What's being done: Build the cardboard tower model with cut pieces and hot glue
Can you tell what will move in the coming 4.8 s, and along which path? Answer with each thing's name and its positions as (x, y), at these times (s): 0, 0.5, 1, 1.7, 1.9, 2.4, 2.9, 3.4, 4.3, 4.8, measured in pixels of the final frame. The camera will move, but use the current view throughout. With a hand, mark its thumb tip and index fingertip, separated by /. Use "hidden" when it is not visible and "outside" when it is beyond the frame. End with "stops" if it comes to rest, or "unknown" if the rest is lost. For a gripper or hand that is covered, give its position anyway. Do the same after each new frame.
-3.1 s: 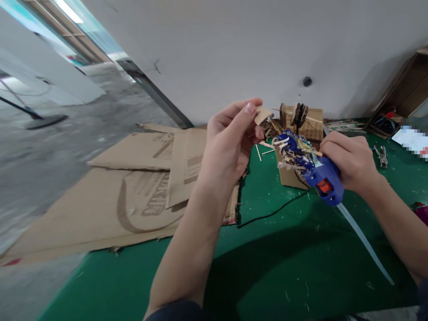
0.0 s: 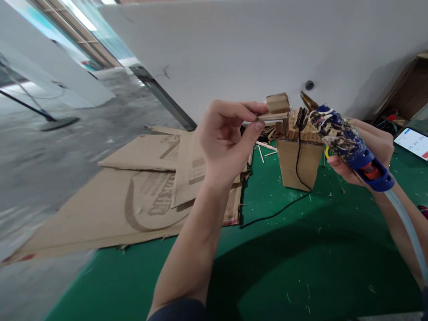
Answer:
blue hot glue gun: (348, 145) (345, 150) (344, 150) (339, 154) (334, 157) (333, 157) stops
right hand: (323, 153)/(332, 158) (320, 159)/(332, 161) (317, 161)/(336, 163) (312, 169)/(333, 164) (321, 160)/(334, 167) (328, 157)/(341, 168) (311, 168)/(336, 166) unknown

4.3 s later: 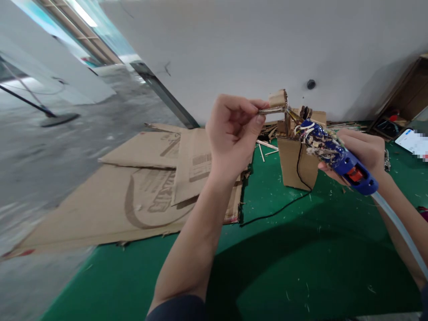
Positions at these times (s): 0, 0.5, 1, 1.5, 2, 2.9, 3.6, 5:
blue hot glue gun: (334, 155) (331, 155) (338, 154) (335, 162) (334, 163) (342, 157) (347, 147) (328, 152)
small folded cardboard piece: (276, 102) (277, 103) (275, 113) (263, 108) (265, 109) (276, 110) (264, 97) (286, 101)
left hand: (264, 118)/(251, 113) (266, 117)/(254, 112) (264, 116)/(254, 108) (247, 108)/(237, 88) (247, 109)/(243, 89) (245, 96)/(258, 110) (239, 92)/(260, 116) (280, 112)/(271, 120)
right hand: (327, 156)/(335, 164) (326, 158)/(325, 159) (317, 164)/(333, 162) (325, 163)/(328, 164) (326, 160)/(325, 163) (317, 161)/(328, 162) (319, 155)/(335, 162) (327, 144)/(323, 146)

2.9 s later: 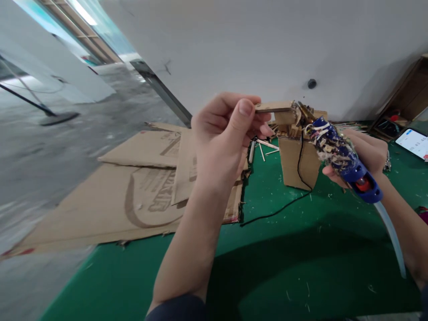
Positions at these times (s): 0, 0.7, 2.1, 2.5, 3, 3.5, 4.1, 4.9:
blue hot glue gun: (344, 157) (349, 147) (329, 151) (330, 151) (319, 158) (381, 105) (327, 156) (332, 163)
small folded cardboard piece: (278, 110) (265, 96) (288, 101) (288, 101) (272, 89) (233, 67) (283, 103) (319, 136)
left hand: (248, 95)/(260, 110) (241, 91)/(262, 115) (282, 111)/(273, 119) (283, 111)/(273, 122) (264, 97)/(264, 117) (227, 80)/(238, 94) (276, 107)/(265, 108) (306, 146)/(309, 131)
right hand: (318, 161)/(330, 162) (321, 155)/(337, 162) (328, 143)/(325, 146) (329, 144)/(327, 148) (322, 148)/(320, 150) (373, 118)/(380, 111) (327, 162)/(325, 153) (319, 166)/(315, 150)

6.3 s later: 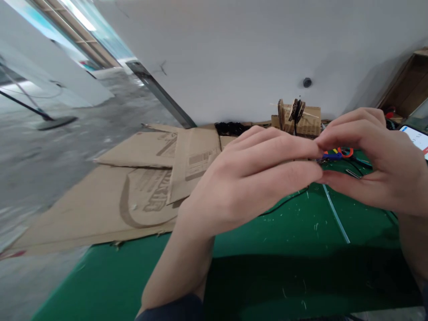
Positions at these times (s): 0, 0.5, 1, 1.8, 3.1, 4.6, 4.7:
small folded cardboard piece: (329, 138) (342, 111) (329, 115) (321, 114) (317, 116) stops
left hand: (309, 179)/(323, 185) (275, 98)/(274, 97) (277, 103)/(275, 108) (275, 103)/(273, 109) (282, 107)/(279, 110) (278, 108)/(281, 108) (277, 111)/(279, 109)
right hand: (314, 172)/(313, 156) (348, 98)/(343, 94) (332, 108)/(333, 100) (320, 106)/(319, 97) (315, 111)/(315, 99) (312, 114)/(311, 102) (313, 114)/(312, 103)

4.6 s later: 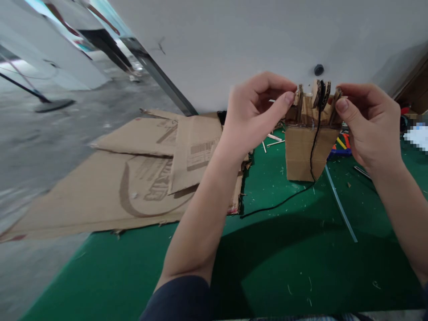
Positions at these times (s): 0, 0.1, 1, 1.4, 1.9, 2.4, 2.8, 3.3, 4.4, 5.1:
black string: (314, 181) (314, 181) (314, 181) (314, 181) (314, 181) (314, 181) (314, 181) (290, 170) (300, 161) (314, 168)
left hand: (295, 93)/(298, 94) (294, 96)/(295, 95) (297, 94)/(292, 96) (303, 91)/(292, 104) (297, 86)/(287, 106) (296, 89)/(289, 103) (297, 94)/(289, 104) (288, 89)/(285, 109) (300, 88)/(287, 108) (303, 93)/(290, 99)

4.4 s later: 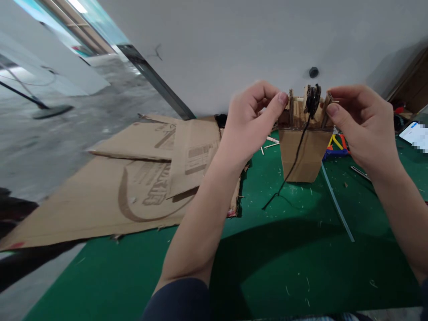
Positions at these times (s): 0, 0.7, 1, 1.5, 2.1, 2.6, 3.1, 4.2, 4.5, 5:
black string: (294, 163) (307, 170) (307, 170) (307, 168) (306, 165) (305, 178) stops
left hand: (292, 92)/(281, 112) (295, 97)/(283, 103) (296, 100)/(280, 124) (314, 119)/(309, 135) (318, 110)/(306, 122) (267, 126)/(267, 131) (299, 132)/(303, 104) (305, 121)/(300, 117) (309, 128)/(303, 116) (307, 119)/(300, 105)
right hand: (323, 107)/(325, 97) (323, 110)/(323, 99) (324, 107)/(324, 99) (324, 107)/(324, 99) (330, 112)/(329, 112) (328, 115)/(330, 115) (322, 118)/(323, 102) (320, 120)/(323, 102) (320, 121)/(321, 104) (317, 125)/(322, 105)

